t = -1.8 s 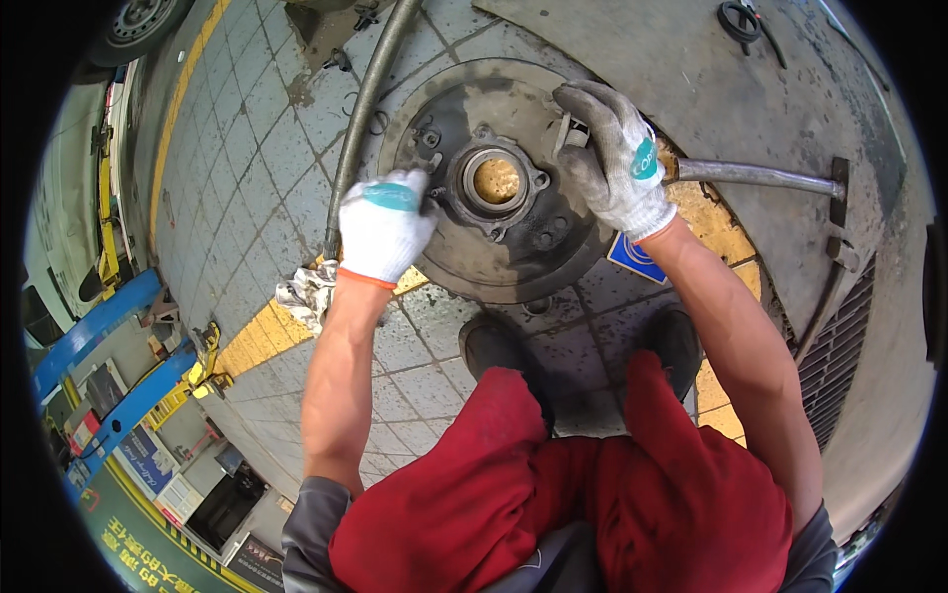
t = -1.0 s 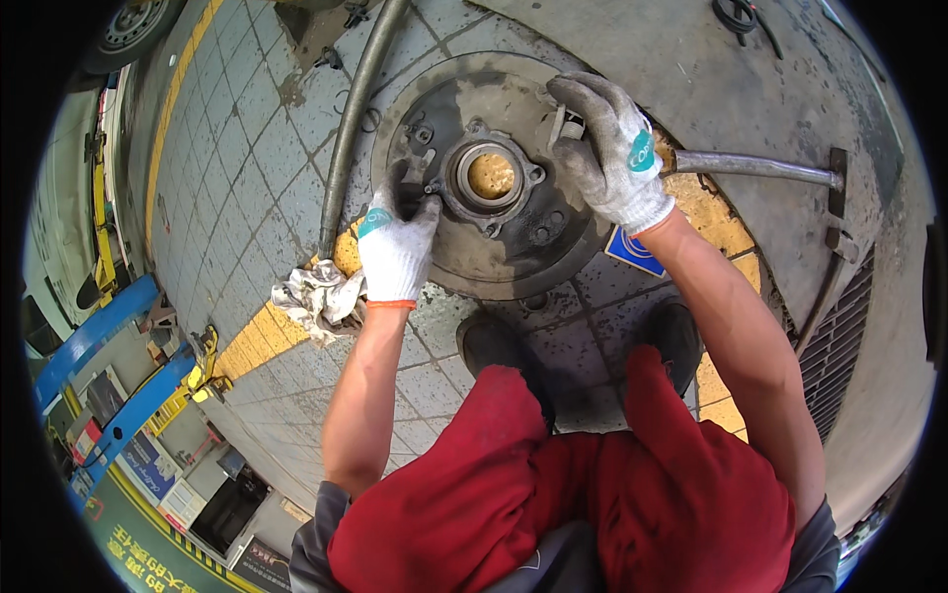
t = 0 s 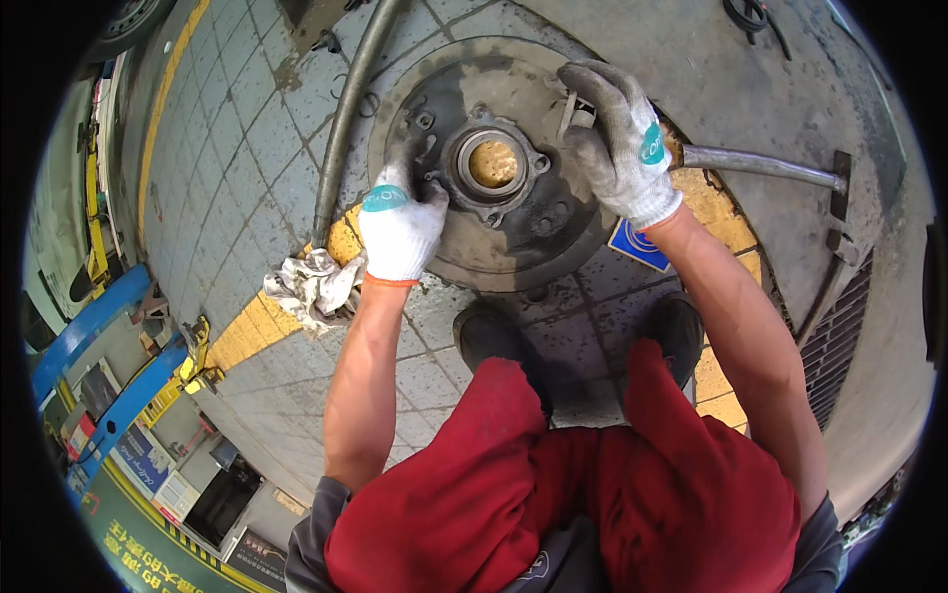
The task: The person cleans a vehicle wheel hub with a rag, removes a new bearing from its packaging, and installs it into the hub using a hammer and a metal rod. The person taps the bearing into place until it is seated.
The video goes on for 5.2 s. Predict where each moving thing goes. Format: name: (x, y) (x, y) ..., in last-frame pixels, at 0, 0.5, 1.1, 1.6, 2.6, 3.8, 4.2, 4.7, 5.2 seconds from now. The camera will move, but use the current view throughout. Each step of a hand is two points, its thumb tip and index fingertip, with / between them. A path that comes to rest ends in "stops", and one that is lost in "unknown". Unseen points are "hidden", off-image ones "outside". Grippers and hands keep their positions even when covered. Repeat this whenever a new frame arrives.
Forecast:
left hand: (431, 179)/(418, 139) (340, 176)/(320, 150) (264, 208)/(260, 199) (265, 215)/(246, 201) (494, 128)/(516, 76) (500, 119)/(517, 85) (489, 133)/(515, 83) (443, 84)/(447, 57) (234, 200)/(218, 182)

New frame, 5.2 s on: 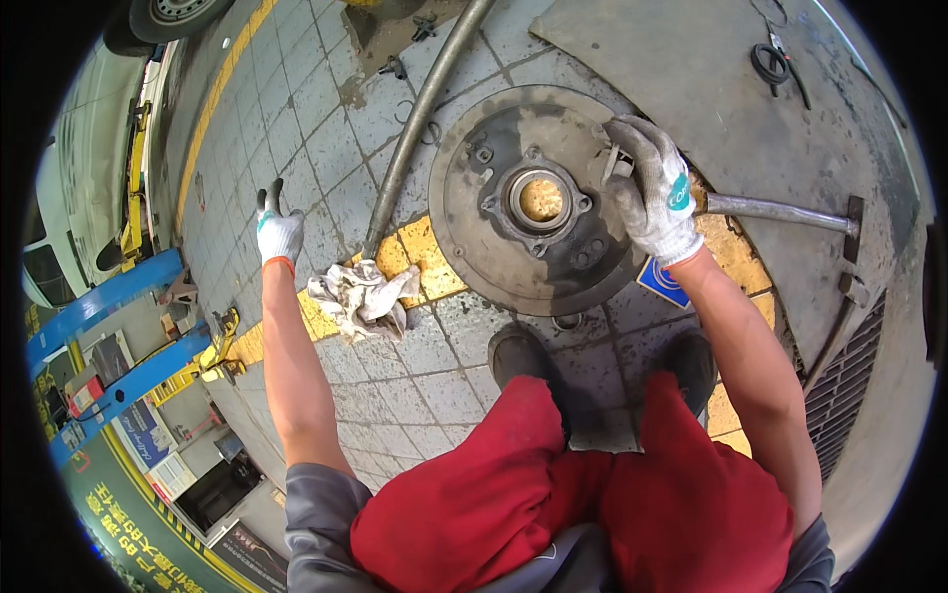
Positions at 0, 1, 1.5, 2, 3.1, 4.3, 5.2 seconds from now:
blue cardboard bearing box: (667, 280) (667, 280) (667, 280) (667, 280) (689, 332) (647, 359) (636, 361)
left hand: (291, 200)/(278, 181) (526, 250)/(531, 216) (576, 335)/(583, 295) (611, 359)/(616, 329) (661, 400)/(669, 278) (643, 399)/(647, 296) (634, 398)/(652, 309)
right hand: (608, 180)/(613, 127) (610, 183)/(616, 129) (609, 184)/(613, 130) (666, 218)/(681, 158) (727, 324)/(675, 329) (662, 402)/(665, 287) (652, 387)/(664, 298)

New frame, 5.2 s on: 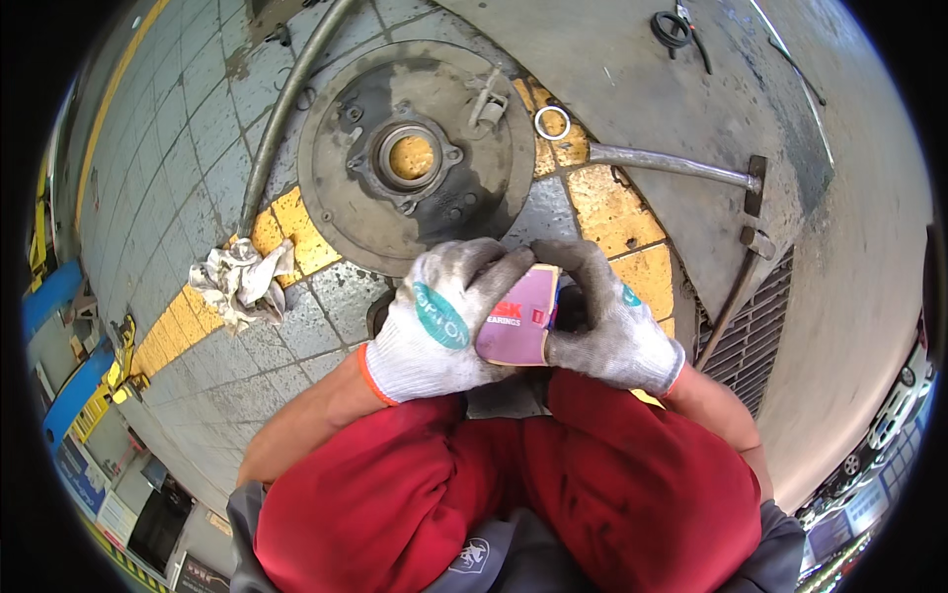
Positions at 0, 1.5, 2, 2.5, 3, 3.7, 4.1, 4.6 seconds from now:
blue cardboard bearing box: (517, 314) (520, 323) (524, 311) (525, 325) (496, 314) (482, 282) (634, 236) (621, 245)
round steel bearing: hidden hidden hidden (509, 327) hidden hidden (376, 214) (377, 220)
clear plastic bag: hidden hidden hidden (509, 327) hidden hidden (378, 210) (379, 212)
left hand: (521, 355)/(528, 255) (517, 358)/(508, 267) (523, 342)/(515, 252) (533, 386)/(514, 241) (491, 330)/(489, 259) (446, 242)/(476, 218) (391, 221)/(407, 197) (363, 217)/(389, 200)
right hand: (538, 340)/(542, 245) (540, 312)/(537, 262) (547, 283)/(538, 246) (558, 304)/(529, 252) (562, 353)/(551, 231) (511, 367)/(547, 239) (604, 302)/(700, 202) (623, 279)/(671, 220)

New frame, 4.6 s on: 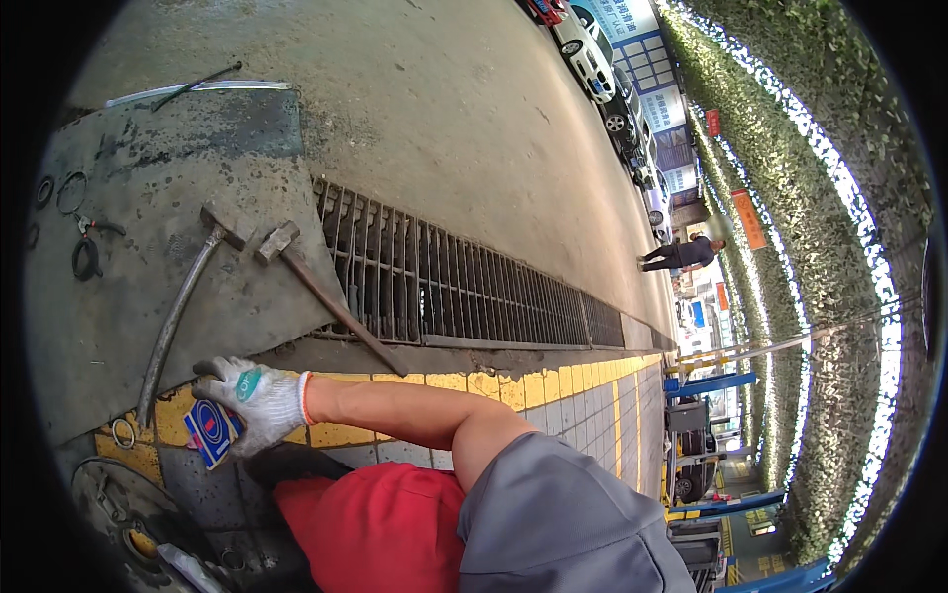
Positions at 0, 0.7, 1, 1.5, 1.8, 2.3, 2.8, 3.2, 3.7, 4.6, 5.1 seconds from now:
blue cardboard bearing box: (213, 428) (237, 421) stops
round steel bearing: (193, 571) (214, 542) (218, 547) (217, 548) (199, 547) (216, 542) (255, 525) (255, 567) (224, 547) (228, 554) (234, 554)
clear plastic bag: (187, 566) (205, 541) (211, 544) (209, 543) (189, 538) (204, 535) (238, 513) (236, 551) (208, 539) (217, 543) (226, 547)
left hand: (189, 580)/(179, 555) (202, 563)/(183, 542) (206, 555)/(200, 541) (203, 561)/(202, 546) (199, 563)/(194, 547) (217, 565)/(208, 541) (217, 531)/(218, 523) (207, 567)/(215, 548) (184, 558)/(195, 536) (182, 526)/(199, 481) (261, 554)/(241, 536)
right hand: (233, 446)/(198, 381) (182, 510)/(185, 500) (182, 513)/(186, 507) (188, 517)/(172, 501) (172, 509)/(170, 498) (174, 503)/(166, 491) (194, 468)/(189, 464) (158, 454)/(167, 460) (239, 552)/(253, 538) (252, 586)/(257, 577) outside

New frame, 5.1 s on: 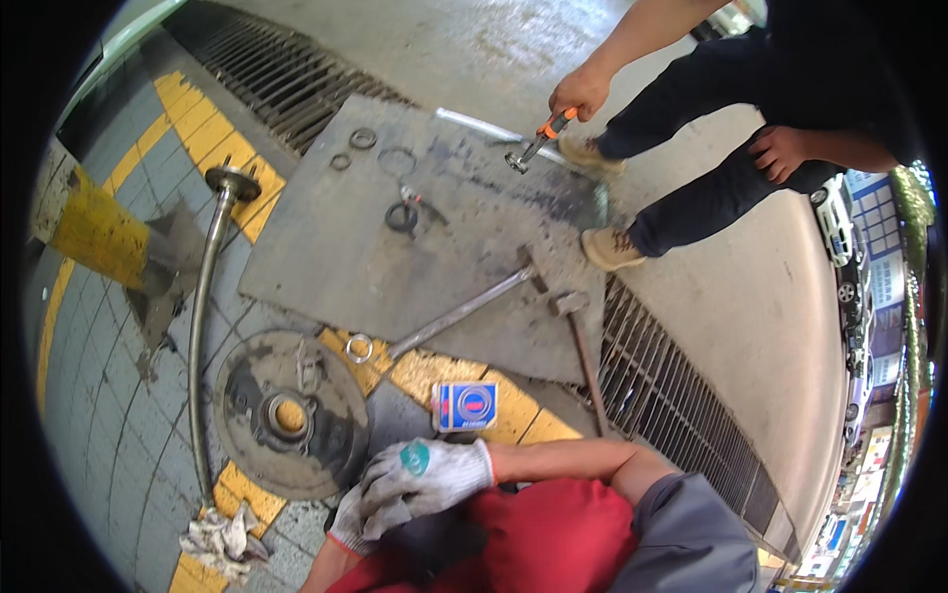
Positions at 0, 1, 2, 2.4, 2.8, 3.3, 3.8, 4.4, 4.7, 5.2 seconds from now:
round steel bearing: (388, 486) (397, 493) (402, 527) (397, 536) (391, 539) (392, 537) (404, 536) (342, 508) (326, 502) (274, 505)
clear plastic bag: (386, 477) (395, 492) (405, 525) (398, 533) (394, 538) (395, 537) (405, 537) (346, 502) (332, 496) (277, 504)
left hand: (395, 503)/(395, 481) (367, 480)/(367, 467) (370, 501)/(377, 492) (365, 500)/(373, 494) (349, 492)/(358, 483) (348, 482)/(362, 481) (361, 480)/(371, 477) (290, 460)/(306, 460) (272, 452)/(286, 452) (206, 478)/(219, 473)
right hand: (389, 525)/(371, 517) (387, 465)/(382, 460) (395, 498)/(400, 488) (386, 500)/(394, 494) (374, 500)/(381, 488) (373, 503)/(384, 481) (392, 509)/(412, 493) (399, 504)/(422, 488) (397, 508)/(422, 491) (445, 442)/(440, 436)

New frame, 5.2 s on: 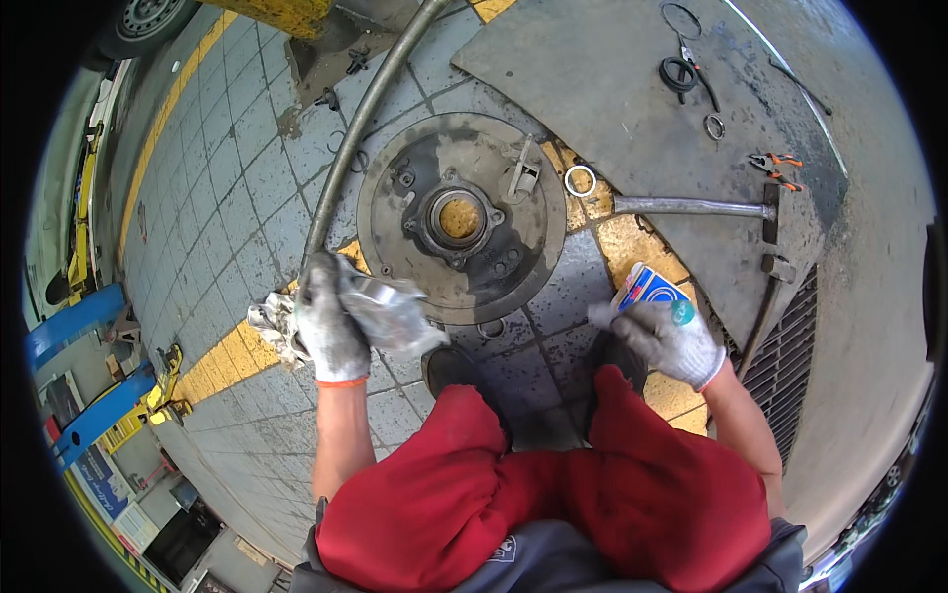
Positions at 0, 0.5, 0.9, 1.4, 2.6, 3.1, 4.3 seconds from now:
round steel bearing: (385, 314) (411, 339) (467, 355) (502, 365) (547, 368) (528, 363) (607, 284)
clear plastic bag: (390, 314) (424, 337) (488, 349) (509, 359) (541, 373) (525, 368) (344, 322)
left hand: (314, 261)/(333, 257) (354, 285)/(366, 281) (450, 304)/(453, 296) (492, 301)/(494, 293) (491, 346)/(496, 340) (496, 317)/(491, 313) (324, 338)/(297, 314)
right hand: (622, 331)/(616, 320) (705, 413)/(716, 389) (623, 331)/(607, 298) (525, 367)/(513, 321) (547, 371)/(523, 334) (534, 363)/(532, 330) (627, 279)/(608, 270)

